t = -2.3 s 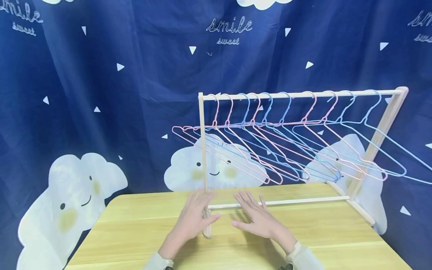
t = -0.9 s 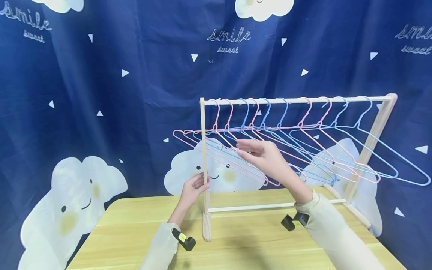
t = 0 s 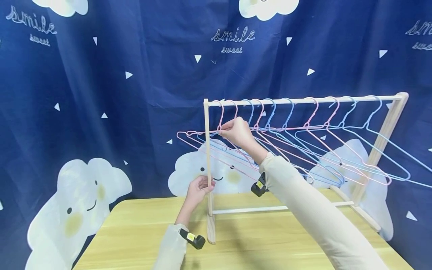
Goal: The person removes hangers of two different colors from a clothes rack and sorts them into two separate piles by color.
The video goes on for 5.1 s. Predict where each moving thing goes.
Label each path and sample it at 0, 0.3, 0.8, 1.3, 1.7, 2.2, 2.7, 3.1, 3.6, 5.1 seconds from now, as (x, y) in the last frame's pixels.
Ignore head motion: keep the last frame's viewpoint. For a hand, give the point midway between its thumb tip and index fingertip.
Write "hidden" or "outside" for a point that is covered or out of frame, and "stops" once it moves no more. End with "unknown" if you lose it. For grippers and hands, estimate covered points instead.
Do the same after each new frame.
pink wire hanger: (222, 143) (222, 142) (231, 139) (255, 170) (266, 195) (277, 215) (264, 237) (249, 246) (238, 251) (231, 253)
right hand: (218, 132) (217, 131) (226, 128) (249, 161) (263, 185) (273, 205) (260, 224) (246, 232) (238, 238) (229, 234)

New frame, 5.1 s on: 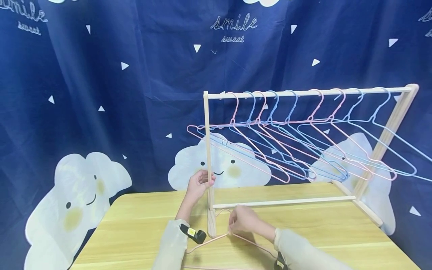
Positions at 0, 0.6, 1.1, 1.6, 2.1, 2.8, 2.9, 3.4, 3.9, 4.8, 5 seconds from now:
pink wire hanger: (236, 136) (236, 136) (236, 137) (237, 136) (249, 135) (274, 190) (276, 194) (268, 214) (244, 234) (234, 245) (234, 245)
right hand: (229, 229) (236, 126) (231, 125) (232, 124) (243, 126) (269, 182) (272, 185) (264, 203) (241, 221) (234, 234) (234, 235)

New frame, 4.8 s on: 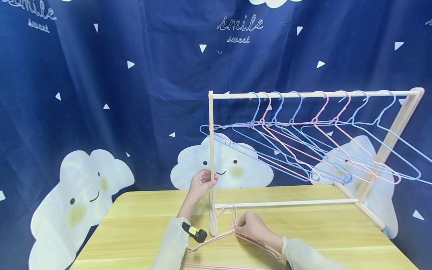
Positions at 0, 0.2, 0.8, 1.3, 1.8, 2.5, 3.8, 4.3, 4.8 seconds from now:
pink wire hanger: (265, 135) (265, 135) (265, 135) (265, 135) (265, 135) (269, 131) (284, 180) (270, 213) (247, 232)
right hand: (236, 234) (236, 235) (235, 221) (261, 134) (263, 120) (265, 115) (279, 171) (266, 198) (242, 217)

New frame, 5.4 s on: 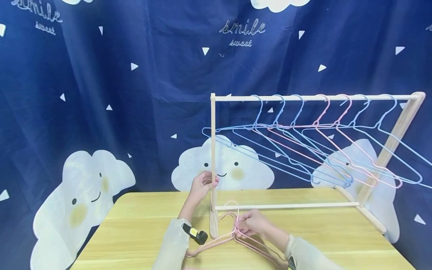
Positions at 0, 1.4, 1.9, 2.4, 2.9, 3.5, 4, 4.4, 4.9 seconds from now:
pink wire hanger: (319, 137) (319, 137) (319, 137) (319, 137) (319, 137) (317, 137) (323, 134) (339, 137) (347, 162)
right hand: (234, 228) (235, 230) (236, 234) (245, 195) (314, 126) (313, 126) (319, 119) (337, 123) (346, 149)

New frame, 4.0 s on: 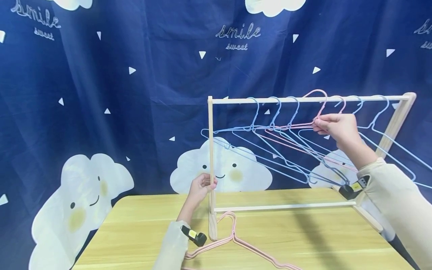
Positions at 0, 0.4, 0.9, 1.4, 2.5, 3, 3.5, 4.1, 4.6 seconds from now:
pink wire hanger: (318, 134) (333, 137) (342, 161) (329, 192) (247, 237) (237, 244) (236, 246) stops
right hand: (314, 120) (331, 124) (341, 149) (326, 180) (244, 224) (234, 231) (235, 232) (235, 233) (236, 237)

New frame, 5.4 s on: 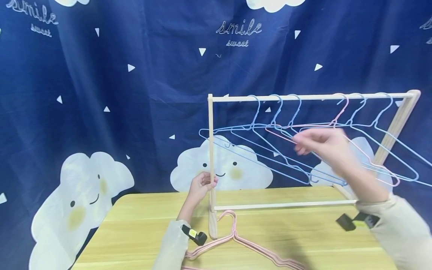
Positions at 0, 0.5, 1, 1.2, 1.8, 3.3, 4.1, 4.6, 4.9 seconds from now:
pink wire hanger: (337, 136) (337, 136) (336, 135) (335, 135) (339, 132) (314, 204) (259, 227) (237, 241) (236, 243)
right hand: (292, 141) (338, 114) unknown

